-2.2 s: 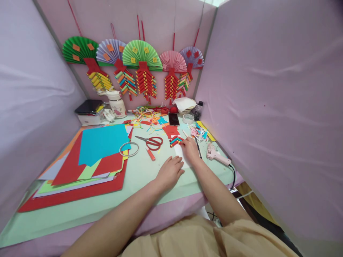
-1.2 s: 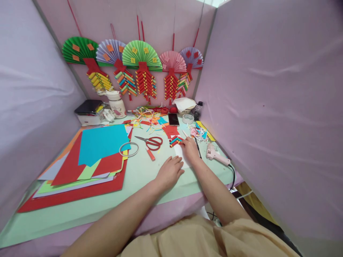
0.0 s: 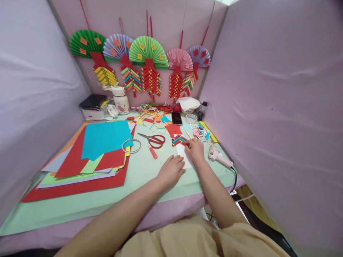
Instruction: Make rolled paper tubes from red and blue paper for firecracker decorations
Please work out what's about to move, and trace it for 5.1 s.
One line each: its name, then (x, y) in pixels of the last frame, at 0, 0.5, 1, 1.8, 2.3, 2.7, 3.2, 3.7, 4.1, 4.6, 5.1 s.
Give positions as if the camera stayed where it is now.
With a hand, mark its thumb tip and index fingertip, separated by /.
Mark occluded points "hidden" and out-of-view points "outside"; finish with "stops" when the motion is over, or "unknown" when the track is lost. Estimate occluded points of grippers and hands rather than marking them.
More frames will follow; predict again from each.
right hand: (187, 145)/(185, 144) (187, 144)/(185, 144) (187, 144)/(185, 144) (187, 144)/(185, 144) (188, 145)/(185, 144) (188, 144)/(185, 144) (187, 144)/(185, 144) (187, 144)/(185, 144) (187, 144)/(185, 144) (187, 144)/(185, 142) (179, 138)/(177, 136)

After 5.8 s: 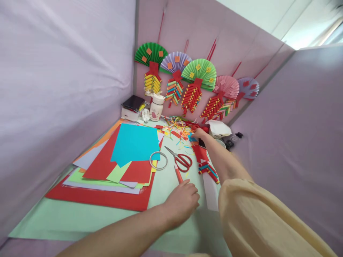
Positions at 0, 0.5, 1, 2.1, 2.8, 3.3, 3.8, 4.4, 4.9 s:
red-handled scissors: (178, 158) (178, 158) (178, 158) (178, 158) (180, 145) (183, 142) stops
small blue paper square: hidden hidden hidden (210, 137) (199, 170) (199, 168) (184, 174) (181, 176) (185, 187)
small blue paper square: hidden hidden hidden (210, 142) (216, 185) (218, 186) (209, 174) (205, 176) (204, 174)
left hand: (199, 204)/(197, 202) (196, 203)/(195, 202) (197, 204)/(194, 203) (188, 189)/(187, 182) (190, 167)/(189, 156) (190, 152)/(188, 156) (179, 171)/(178, 169) (172, 175)/(175, 162) (175, 178)/(178, 174)
right hand: (191, 136)/(194, 135) (191, 138)/(192, 134) (194, 132)/(194, 131) (214, 136)/(215, 139) (202, 167)/(200, 169) (202, 168)/(199, 168) (203, 167)/(200, 162) (196, 172)/(195, 163) (186, 165)/(179, 156)

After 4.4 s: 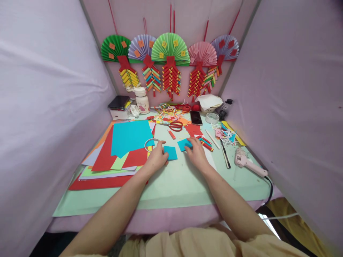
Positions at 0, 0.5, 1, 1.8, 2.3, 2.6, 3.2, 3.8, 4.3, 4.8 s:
thin roll of double-sided tape: (153, 145) (153, 145) (153, 145) (153, 145) (154, 145) (164, 135) (179, 141) (183, 144) (174, 143) (167, 147)
small blue paper square: (170, 153) (176, 160) stops
small blue paper square: (184, 145) (180, 143) (177, 140) stops
left hand: (166, 154)/(167, 144) (168, 156)/(171, 153) (170, 158)/(172, 155) (176, 162)/(176, 160) (160, 149)/(158, 148) (164, 142)/(165, 142) (172, 147)/(173, 148) (176, 150)/(178, 150) (178, 154)/(177, 146) (177, 153)/(178, 144)
right hand: (187, 146)/(186, 139) (177, 143)/(170, 138) unknown

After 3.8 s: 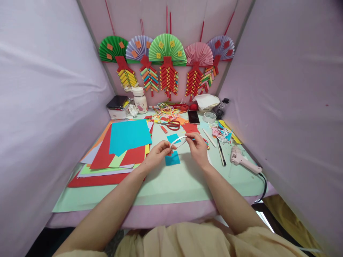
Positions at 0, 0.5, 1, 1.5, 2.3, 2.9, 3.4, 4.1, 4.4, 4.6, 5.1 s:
thin roll of double-sided tape: (179, 142) (170, 142) (163, 145) (162, 142) (156, 161) (158, 163) stops
left hand: (172, 148)/(174, 148) (174, 152)/(174, 145) (173, 151)/(174, 142) (171, 149)/(170, 141) (171, 148)/(165, 156) stops
right hand: (188, 138)/(186, 136) (179, 145)/(180, 141) (175, 148)/(174, 148) (177, 148)/(176, 151) (178, 149)/(177, 152) (179, 149)/(179, 153) stops

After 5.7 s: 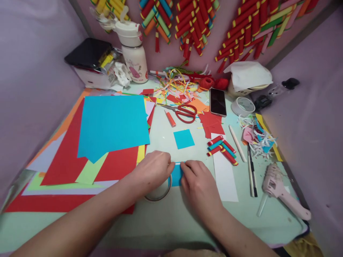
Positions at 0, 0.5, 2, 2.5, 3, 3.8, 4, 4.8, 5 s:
red-handled scissors: (180, 111) (180, 111) (180, 111) (180, 111) (179, 111) (203, 131) (208, 159) (194, 184) (194, 183)
thin roll of double-sided tape: (157, 185) (156, 188) (151, 188) stops
left hand: (174, 161)/(166, 171) (173, 163)/(166, 168) (163, 164)/(160, 166) (163, 164)/(160, 166) (161, 166)/(161, 167) (160, 167)/(160, 167) (161, 166)/(160, 167) (166, 165)/(162, 169) (166, 165)/(162, 169)
right hand: (185, 173)/(179, 166) (185, 175)/(180, 167) (184, 179)/(174, 165) (182, 179)/(170, 165) (188, 116)/(185, 113) (208, 140)/(209, 141) (212, 172)/(210, 162) (200, 192)/(197, 182) (201, 192)/(198, 182)

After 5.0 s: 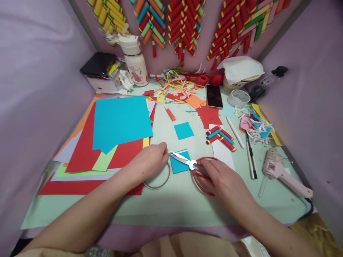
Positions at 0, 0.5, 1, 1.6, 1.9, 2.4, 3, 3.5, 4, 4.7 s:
red-handled scissors: (194, 166) (193, 166) (193, 167) (197, 176) (203, 175) (197, 186) (221, 164) stops
thin roll of double-sided tape: (156, 174) (157, 174) (155, 172) (148, 177) (141, 171) (166, 177) (160, 172) (156, 166) (156, 165) (158, 171)
small blue paper square: (181, 162) (181, 162) (181, 162) (182, 171) (189, 167) (188, 169) (187, 170) (180, 169) (176, 158) (174, 156)
left hand: (168, 152)/(165, 157) (168, 153)/(165, 158) (168, 153)/(165, 157) (168, 162)/(163, 166) (162, 153)/(157, 158) (185, 163)/(179, 165) (172, 154)/(169, 157) (166, 148)/(163, 151) (167, 148)/(162, 153) (171, 153)/(165, 157)
right hand: (201, 174)/(197, 166) (200, 173)/(197, 167) (199, 172)/(197, 168) (206, 185)/(200, 174) (210, 183)/(206, 173) (206, 193)/(200, 183) (222, 173)/(223, 162) (171, 181)/(170, 161) (172, 164)/(167, 151) (174, 161)/(170, 150)

